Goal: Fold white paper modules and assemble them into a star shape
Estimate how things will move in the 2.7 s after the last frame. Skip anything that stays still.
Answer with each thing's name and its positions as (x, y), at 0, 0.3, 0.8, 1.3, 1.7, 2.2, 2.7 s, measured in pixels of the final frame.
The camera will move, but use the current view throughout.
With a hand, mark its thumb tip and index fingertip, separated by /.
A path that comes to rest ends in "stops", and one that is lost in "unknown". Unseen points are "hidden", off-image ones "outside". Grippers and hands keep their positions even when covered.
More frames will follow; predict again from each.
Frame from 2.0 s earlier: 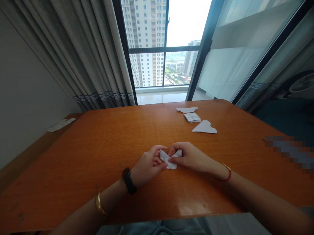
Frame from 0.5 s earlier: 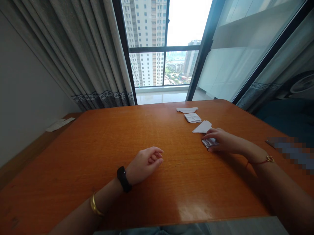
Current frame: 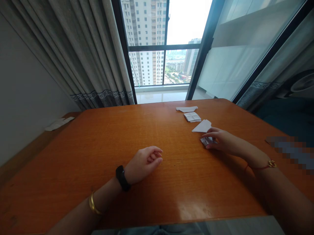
left hand: (162, 159)/(163, 154) (161, 160)/(163, 155) (162, 160)/(163, 155) (161, 159)/(162, 156) (160, 163)/(154, 166) (160, 164)/(156, 168) (160, 163)/(157, 167)
right hand: (206, 146)/(200, 139) (206, 146)/(200, 137) (207, 145)/(203, 139) (184, 151)/(182, 144) (165, 168)/(167, 167) (161, 163)/(162, 162) (159, 161)/(163, 162)

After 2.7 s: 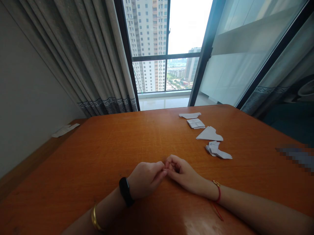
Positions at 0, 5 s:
left hand: (164, 172)/(161, 176) outside/(183, 198)

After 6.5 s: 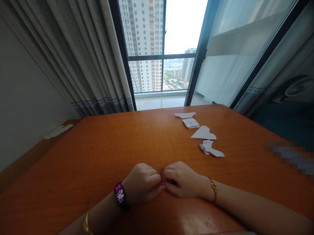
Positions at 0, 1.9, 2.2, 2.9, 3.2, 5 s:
square stack of white paper modules: (191, 123) hidden (182, 133) (185, 138) (185, 138) hidden
long folded white paper modules: (185, 116) (185, 116) (185, 116) (183, 117) (176, 127) hidden
left hand: (164, 186)/(155, 186) (162, 182)/(157, 182) (162, 183)/(157, 183) (163, 180)/(158, 180) (163, 180)/(158, 181) (161, 174)/(159, 177)

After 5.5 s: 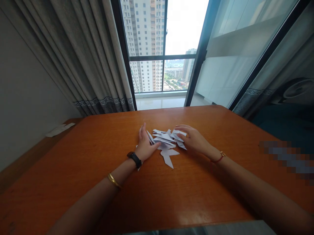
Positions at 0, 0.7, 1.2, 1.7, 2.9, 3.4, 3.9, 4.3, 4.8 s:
pile of folded white paper modules: (165, 142) (154, 145) (151, 142) (145, 149) (140, 140) (123, 135) (107, 129) (103, 130) (103, 130)
left hand: (160, 143)/(145, 123) (155, 158)/(145, 128) (165, 161)/(151, 129) (149, 167)/(144, 131) (148, 153)/(148, 130) (133, 140)/(133, 130) (116, 126)/(111, 116) (145, 149)/(148, 145) (145, 156)/(137, 164)
right hand: (177, 134)/(173, 131) (167, 152)/(166, 142) (155, 126)/(153, 125) (151, 152)/(149, 136) (148, 144)/(148, 124) (173, 152)/(173, 130) (181, 158)/(175, 143) (172, 159)/(166, 148) (176, 151)/(173, 149)

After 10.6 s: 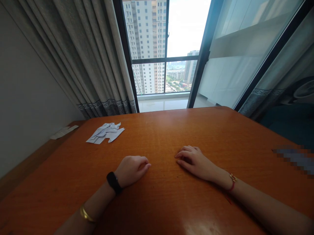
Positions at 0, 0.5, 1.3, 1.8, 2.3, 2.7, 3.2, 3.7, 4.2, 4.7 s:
pile of folded white paper modules: (105, 133) (105, 133) (105, 133) (105, 133) (109, 131) (143, 144) (157, 149) (157, 146) stops
left hand: (149, 165)/(147, 168) (149, 165)/(147, 168) (150, 165)/(147, 168) (149, 164)/(147, 167) (120, 129)/(116, 124) (154, 150)/(145, 136) (122, 122)/(113, 120) (154, 148)/(150, 133) (149, 150)/(149, 141) (148, 147)/(149, 144)
right hand: (179, 161)/(177, 160) (179, 161)/(177, 160) (179, 161)/(177, 160) (178, 161)/(177, 160) (178, 162)/(176, 160) (177, 163)/(172, 156) (175, 168)/(169, 159) (175, 155)/(169, 151) (187, 147)/(171, 143) (178, 150)/(174, 152)

